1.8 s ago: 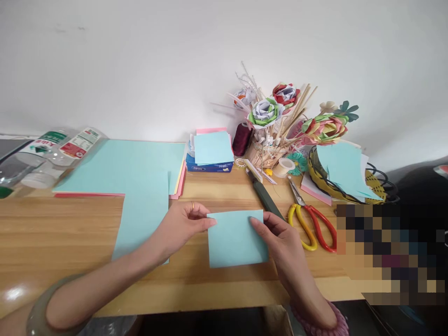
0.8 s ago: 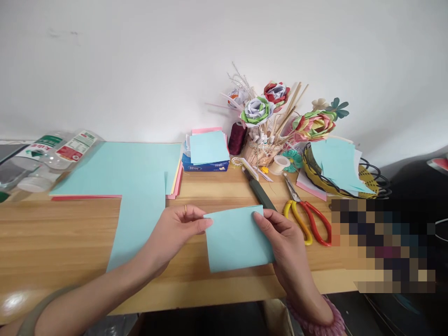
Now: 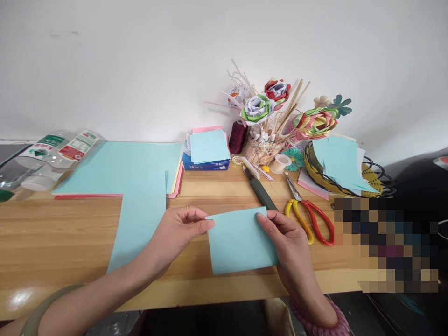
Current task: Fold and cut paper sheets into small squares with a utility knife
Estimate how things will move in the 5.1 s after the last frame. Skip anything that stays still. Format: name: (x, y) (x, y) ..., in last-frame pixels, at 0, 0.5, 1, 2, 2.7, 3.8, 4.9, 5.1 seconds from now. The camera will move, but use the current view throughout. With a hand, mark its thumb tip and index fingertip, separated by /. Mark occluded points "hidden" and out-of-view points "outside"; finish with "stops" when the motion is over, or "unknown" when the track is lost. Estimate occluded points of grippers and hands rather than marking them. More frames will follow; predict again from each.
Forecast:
light blue paper piece: (241, 241) (237, 240) (227, 233) (224, 234) (225, 235) (226, 232) (215, 235) (206, 236)
left hand: (217, 223)/(210, 226) (212, 223)/(206, 229) (195, 223)/(198, 229) (202, 221)/(219, 219) (200, 219)/(218, 218) (199, 277)/(225, 266) (191, 276)/(221, 271) (194, 267)/(224, 254)
right hand: (256, 215)/(256, 223) (249, 211)/(248, 219) (234, 209)/(233, 211) (227, 215)/(226, 216) outside/(206, 265) (242, 300)/(237, 255) (271, 252)/(262, 228) (263, 211)/(269, 193)

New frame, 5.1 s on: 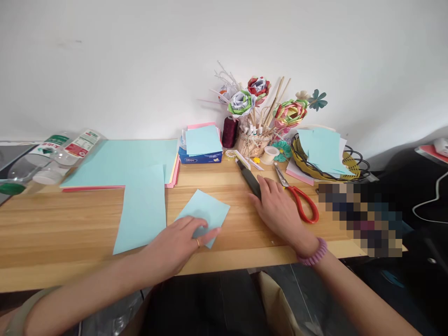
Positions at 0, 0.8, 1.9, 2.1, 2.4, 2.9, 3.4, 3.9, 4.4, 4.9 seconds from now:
dark green utility knife: (255, 186) (262, 254) (252, 262) (248, 263) (248, 262) (250, 262) (243, 267) (250, 261) stops
left hand: (192, 244)/(217, 232) (209, 237)/(217, 218) (209, 221)/(218, 210) (211, 220)/(218, 203) (211, 221)/(218, 201) (211, 220)/(218, 201) (211, 220)/(217, 200) (210, 220)/(221, 203) (208, 220)/(222, 207) (214, 226)/(227, 216)
right hand: (252, 195)/(258, 179) (280, 274)/(265, 244) (268, 280)/(250, 253) (262, 279)/(248, 252) (263, 280)/(248, 251) (265, 287)/(246, 261) (263, 292)/(244, 262) (268, 281)/(249, 251) (262, 278)/(247, 250) (262, 278)/(244, 252)

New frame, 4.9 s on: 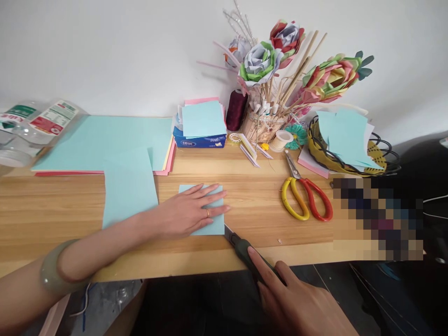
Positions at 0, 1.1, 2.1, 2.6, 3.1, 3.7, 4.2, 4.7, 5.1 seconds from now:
light blue paper piece: (201, 209) (201, 209) (201, 210) (201, 209) (196, 213) (199, 123) (199, 123) (201, 113) (203, 112)
light blue paper strip: (130, 191) (130, 191) (130, 191) (130, 191) (130, 191) (130, 191) (137, 220) (194, 234) (190, 228)
dark green utility knife: (251, 259) (246, 239) (244, 220) (249, 199) (253, 200) (254, 200) (256, 187) (261, 191) (266, 195)
left hand: (213, 221)/(228, 210) (213, 219)/(221, 192) (212, 219)/(222, 192) (210, 208)/(220, 184) (198, 201)/(194, 197) (200, 83)/(189, 64) (145, 282)/(153, 228) (167, 286)/(207, 253) (152, 261)/(194, 240)
right hand: (267, 283)/(248, 252) (261, 259)/(248, 229) (251, 229)/(243, 207) (253, 209)/(246, 187) (258, 209)/(252, 188) (259, 210)/(255, 188) (245, 199)/(238, 181) (201, 140)/(205, 117) (231, 243)/(202, 224)

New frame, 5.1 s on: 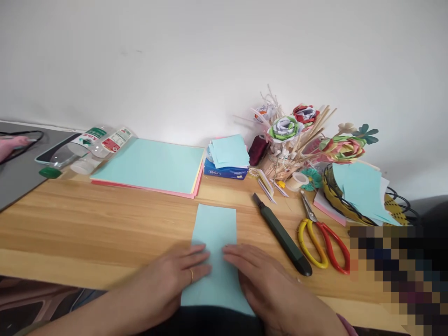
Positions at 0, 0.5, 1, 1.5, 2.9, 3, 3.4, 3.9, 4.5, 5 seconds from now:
light blue paper strip: (216, 256) (215, 240) (211, 243) (212, 242) (212, 243) (212, 243) (212, 243) (212, 242) (209, 245) (212, 246)
left hand: (174, 284)/(214, 269) (199, 243)/(199, 213) (195, 246)/(198, 240) (197, 252)/(205, 243) (195, 264)/(203, 246) (196, 264)/(203, 247) (194, 265)/(202, 248) (196, 256)/(203, 247) (207, 241)/(223, 236) (208, 236)/(228, 234)
right hand: (251, 279)/(224, 254) (235, 249)/(231, 231) (233, 258)/(222, 237) (233, 261)/(229, 228) (234, 259)/(230, 226) (234, 260)/(229, 228) (234, 259)/(230, 226) (234, 260)/(228, 228) (233, 256)/(227, 238) (180, 305)/(197, 254)

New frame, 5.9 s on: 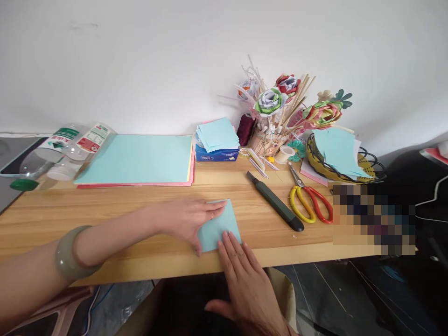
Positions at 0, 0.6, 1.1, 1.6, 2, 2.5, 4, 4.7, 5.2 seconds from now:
light blue paper strip: (217, 226) (216, 227) (213, 210) (210, 199) (211, 205) stops
dark green utility knife: (275, 202) (275, 202) (275, 202) (267, 194) (261, 239) (254, 255) (248, 254) (250, 247) (249, 240)
left hand: (203, 254)/(224, 211) (200, 254)/(225, 209) (210, 239)/(211, 197) (207, 227)/(212, 205) (219, 209)/(224, 202) (229, 215)/(237, 195) (229, 217)/(237, 195) (229, 216)/(237, 195) (227, 213)/(230, 189)
right hand: (202, 308)/(219, 242) (196, 314)/(206, 256) (271, 235)/(271, 214) (270, 201)/(272, 191) (277, 260)/(264, 232) (269, 274)/(254, 247) (260, 275)/(251, 248) (259, 263)/(252, 237) (260, 258)/(249, 231)

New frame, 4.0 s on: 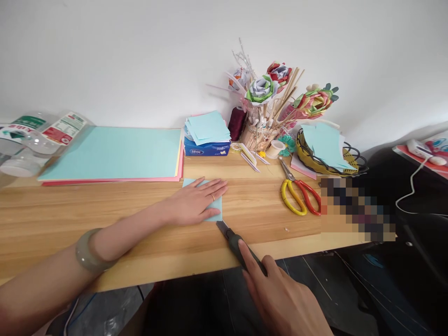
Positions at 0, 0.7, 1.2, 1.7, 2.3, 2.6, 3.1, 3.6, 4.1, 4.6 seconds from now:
light blue paper strip: (202, 201) (202, 201) (202, 200) (202, 200) (202, 200) (203, 201) (204, 202) (215, 117) (202, 124) (202, 124)
dark green utility knife: (240, 249) (242, 241) (241, 234) (239, 221) (237, 206) (246, 189) (247, 177) (257, 175) stops
left hand: (220, 212)/(229, 189) (220, 211)/(228, 189) (218, 208)/(221, 184) (218, 209)/(220, 183) (218, 207)/(220, 181) (213, 198)/(220, 175) (197, 191)/(196, 186) (207, 110)/(206, 104) (162, 172)/(166, 153) (147, 162)/(154, 162)
right hand: (253, 271)/(244, 243) (252, 258)/(244, 231) (253, 253)/(242, 226) (247, 238)/(240, 214) (242, 221)/(237, 199) (248, 200)/(246, 183) (247, 183)/(246, 164) (245, 182)/(250, 164) (254, 181)/(246, 167) (248, 175)/(240, 164)

